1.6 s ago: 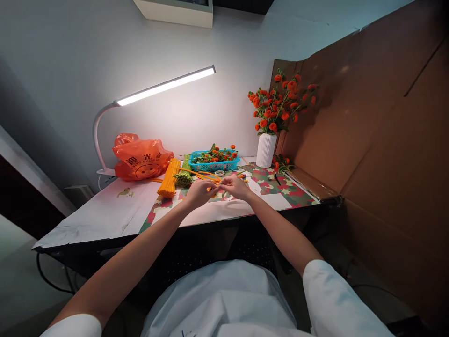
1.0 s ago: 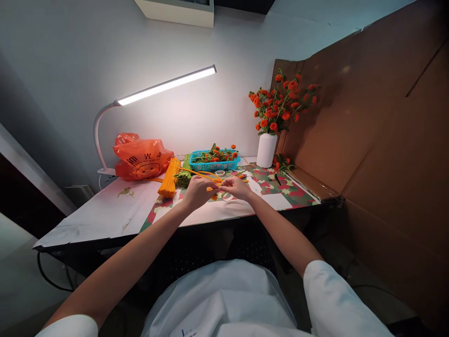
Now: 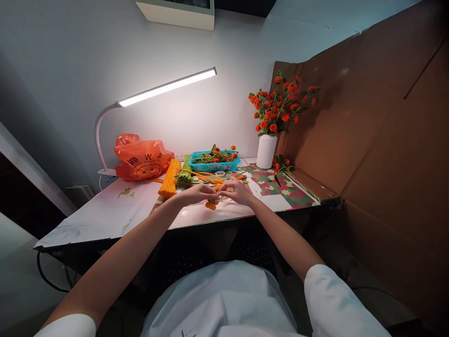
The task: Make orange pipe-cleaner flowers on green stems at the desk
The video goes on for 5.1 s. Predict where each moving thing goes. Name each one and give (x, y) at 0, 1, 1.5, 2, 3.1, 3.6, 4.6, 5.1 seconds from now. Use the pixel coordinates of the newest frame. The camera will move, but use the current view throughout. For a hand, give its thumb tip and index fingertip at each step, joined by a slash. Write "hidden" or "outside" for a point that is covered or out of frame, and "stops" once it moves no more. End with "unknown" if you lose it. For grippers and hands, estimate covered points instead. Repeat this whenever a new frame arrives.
orange pipe-cleaner flower: (211, 204) (214, 195) (210, 202) (211, 205) (219, 189) (224, 187) (211, 191) (214, 192)
left hand: (220, 197)/(218, 204) (218, 194)/(216, 198) (221, 197)/(217, 201) (223, 195)/(219, 201) (214, 193)/(215, 195) (199, 159)/(199, 163) (209, 183)/(208, 184) (216, 192)/(214, 192)
right hand: (216, 193)/(219, 195) (217, 192)/(218, 195) (218, 194)/(218, 194) (220, 193)/(223, 186) (214, 197)/(222, 190) (215, 193)/(217, 187) stops

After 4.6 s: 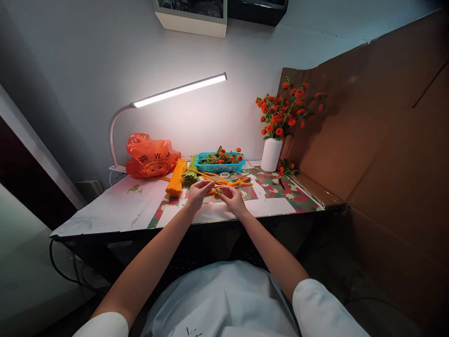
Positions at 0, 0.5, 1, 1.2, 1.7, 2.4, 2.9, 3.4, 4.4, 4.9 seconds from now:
orange pipe-cleaner flower: (217, 191) (220, 191) (222, 194) (222, 193) (221, 191) (219, 194) (220, 194) (220, 194) (177, 145) hidden
left hand: (215, 183)/(213, 184) (221, 192)/(220, 191) (222, 196)/(220, 198) (221, 195)/(217, 201) (219, 196)/(217, 200) (219, 202)/(219, 202) (221, 200)/(219, 201) (222, 200)/(221, 201) (176, 152)/(177, 153) unknown
right hand: (216, 195)/(218, 190) (219, 194)/(221, 189) (225, 198)/(220, 193) (224, 197)/(220, 193) (221, 191)/(219, 189) (219, 196)/(215, 191) (220, 194)/(216, 190) (221, 193)/(216, 189) (237, 183)/(231, 185) (240, 184)/(241, 193)

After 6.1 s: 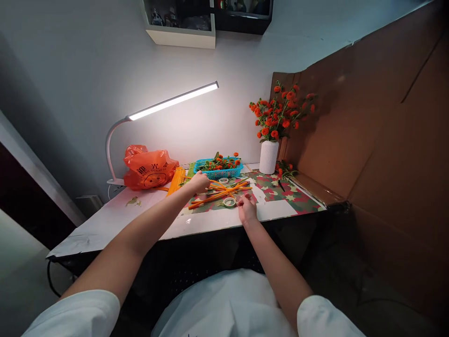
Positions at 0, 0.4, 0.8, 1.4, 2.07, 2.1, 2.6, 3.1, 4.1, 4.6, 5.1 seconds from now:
loose bunch of orange pipe cleaners: (224, 190) (223, 190) (224, 189) (223, 187) (225, 173) (227, 171) (232, 180) (222, 182) stops
single orange pipe cleaner: hidden hidden hidden hidden hidden hidden hidden (254, 196) (215, 203) (214, 197) (187, 168)
single orange pipe cleaner: hidden hidden hidden hidden hidden hidden hidden (256, 197) (229, 199) (235, 198) (246, 197)
left hand: (204, 189)/(204, 191) (218, 188)/(213, 190) (221, 191)/(219, 193) (224, 197)/(225, 185) (224, 178)/(222, 177) (224, 176)/(222, 175) (233, 175)/(229, 170) (234, 202)/(235, 203) (220, 203)/(219, 206) (212, 198)/(212, 203) (182, 193)/(181, 185)
right hand: (240, 196)/(246, 196) (237, 198)/(244, 197) (234, 197)/(243, 196) (235, 196)/(243, 196) (234, 196)/(242, 197) (234, 195)/(242, 197) (235, 195)/(242, 197) (241, 190)/(239, 194) (227, 195)/(224, 197) (232, 192)/(234, 193) (259, 181)/(254, 182)

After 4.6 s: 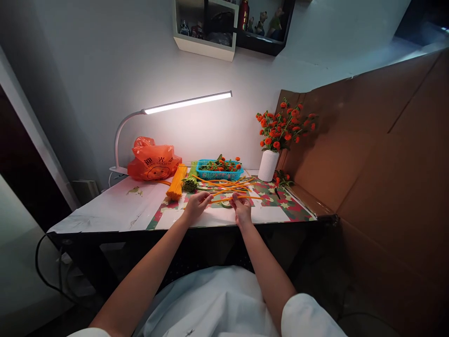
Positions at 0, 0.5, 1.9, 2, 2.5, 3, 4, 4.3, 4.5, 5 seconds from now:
single orange pipe cleaner: (214, 196) (193, 165) (182, 209) (181, 208) (175, 209) (178, 209) (177, 205) (183, 199) (184, 198) (183, 203)
single orange pipe cleaner: (234, 199) (245, 199) (253, 204) (252, 204) (250, 205) (247, 204) (246, 204) (245, 204) (247, 202) (250, 202)
left hand: (212, 196)/(212, 201) (185, 188)/(185, 180) (214, 205)/(214, 208) (211, 203)/(213, 206) (213, 191)/(215, 195) (219, 194)/(217, 200) (215, 194)/(214, 199) (216, 196)/(215, 200) stops
right hand: (232, 193)/(234, 194) (258, 186)/(254, 186) (235, 202)/(235, 203) (231, 202)/(231, 201) (222, 195)/(219, 198) (217, 194)/(216, 195) (219, 194)/(216, 198) (219, 197)/(218, 200) (218, 201)/(219, 200) (221, 198)/(218, 199)

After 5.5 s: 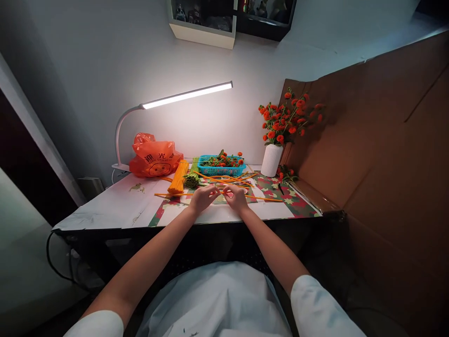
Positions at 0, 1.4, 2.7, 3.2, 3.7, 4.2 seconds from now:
single orange pipe cleaner: (188, 196) (187, 200) (179, 197) (176, 186) (185, 196) (177, 195)

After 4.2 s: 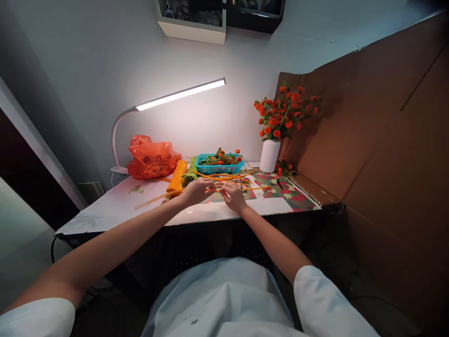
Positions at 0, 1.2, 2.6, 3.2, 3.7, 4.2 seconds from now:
single orange pipe cleaner: (175, 195) (183, 187) (180, 198) (172, 197) (174, 206) (168, 195)

